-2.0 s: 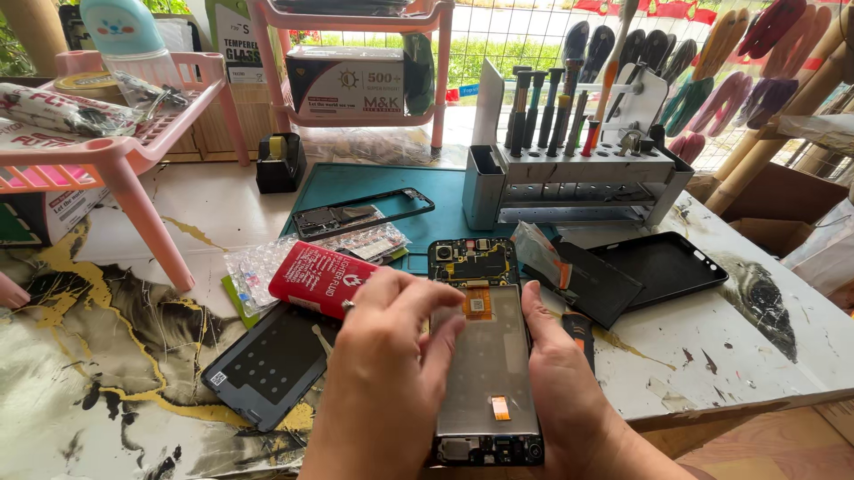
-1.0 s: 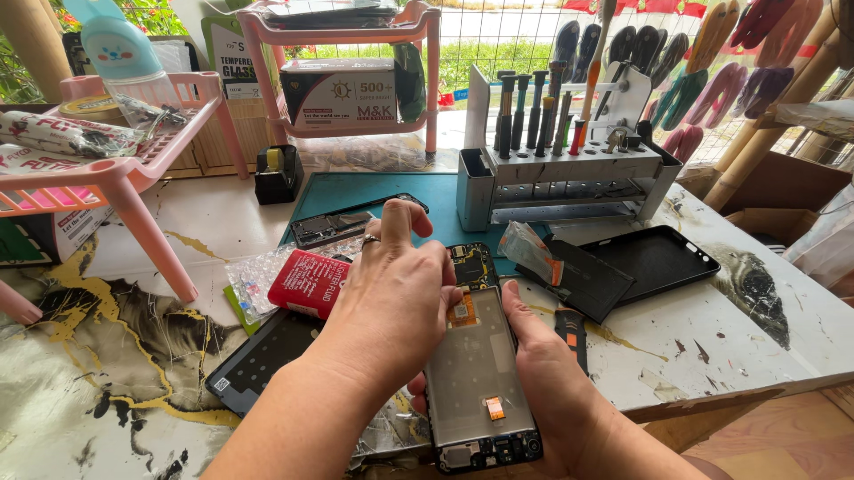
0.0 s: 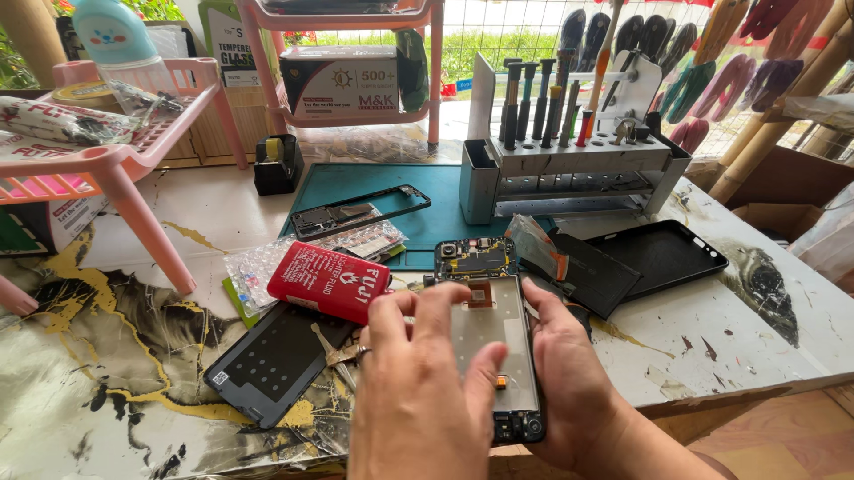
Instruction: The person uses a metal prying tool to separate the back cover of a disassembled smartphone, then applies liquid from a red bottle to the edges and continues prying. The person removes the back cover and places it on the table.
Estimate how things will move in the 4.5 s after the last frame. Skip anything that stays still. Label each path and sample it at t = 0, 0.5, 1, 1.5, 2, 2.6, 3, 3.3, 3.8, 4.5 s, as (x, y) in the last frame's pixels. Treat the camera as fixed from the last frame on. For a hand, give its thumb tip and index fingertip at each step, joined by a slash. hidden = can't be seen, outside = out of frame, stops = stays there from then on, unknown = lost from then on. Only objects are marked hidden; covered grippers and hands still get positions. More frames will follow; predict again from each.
smartphone chassis with metal plate: (488, 340) (468, 304) (464, 315) (456, 338) (387, 344) (398, 334) (451, 336) (494, 351) (506, 333) (517, 337)
old black phone screen: hidden hidden hidden (478, 349) (524, 335) (543, 292) (652, 248) (649, 264) (658, 288) (658, 288)
left hand: (493, 355)/(456, 296) (528, 331)/(445, 271) (492, 337)/(446, 292) (461, 342)/(442, 309) (383, 304)/(356, 294) (351, 305)/(420, 306) (403, 316)/(422, 307) (454, 328)/(482, 308) (485, 334)/(504, 315) (268, 256)/(236, 262)
right hand: (522, 278)/(454, 292) (511, 246)/(447, 263) (502, 266)/(436, 288) (477, 317)/(432, 285) (528, 291)/(469, 317) (574, 257)/(505, 270) (633, 265)/(684, 233) (619, 280)/(678, 245) (510, 296)/(512, 274) (537, 300)/(532, 273)

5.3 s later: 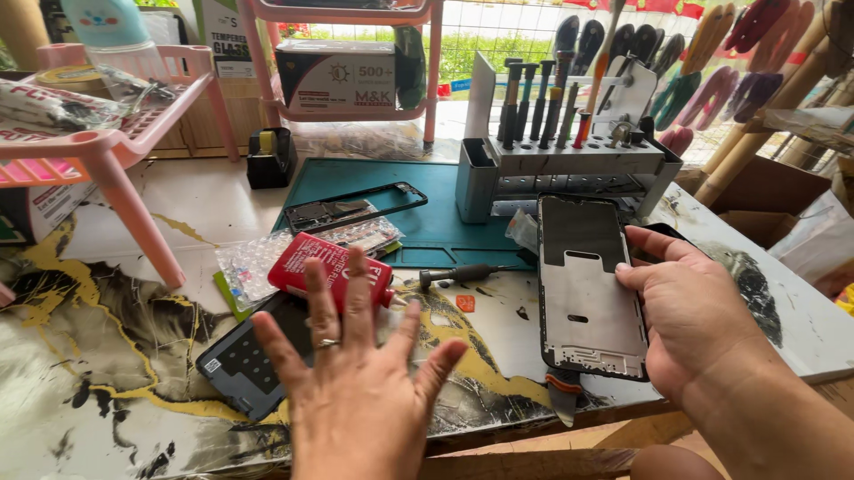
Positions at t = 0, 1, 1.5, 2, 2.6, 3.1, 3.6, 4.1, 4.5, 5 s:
smartphone chassis with metal plate: (590, 287) (538, 334) (464, 359) (446, 339) (438, 330) (438, 325) (476, 362) stops
replacement screen with orange flex cable: (314, 253) (314, 253) (311, 254) (317, 250) (304, 228) (176, 108) (582, 245) (627, 267) (553, 260) (590, 240)
bubble wrap sleeve: (308, 253) (308, 253) (306, 254) (312, 250) (301, 227) (169, 102) (600, 231) (643, 256) (649, 285) (682, 292)
black plastic phone midframe: (356, 207) (356, 207) (356, 207) (356, 207) (346, 188) (272, 89) (419, 334) stops
left hand: (467, 350)/(427, 284) (470, 301)/(441, 255) (233, 270)/(192, 251) (260, 267)/(191, 284) (254, 260)/(233, 266) (145, 104)/(120, 119) (452, 175)/(440, 173) (455, 243)/(452, 261) (401, 217)/(413, 238) (462, 250)/(476, 237)
right hand: (619, 266)/(621, 233) (565, 305)/(559, 273) (482, 325)/(486, 297) (462, 326)/(480, 278) (438, 297)/(467, 259) (430, 304)/(461, 263) (517, 355)/(597, 199) (590, 367)/(633, 232) (575, 396)/(618, 243) (535, 356)/(522, 285)

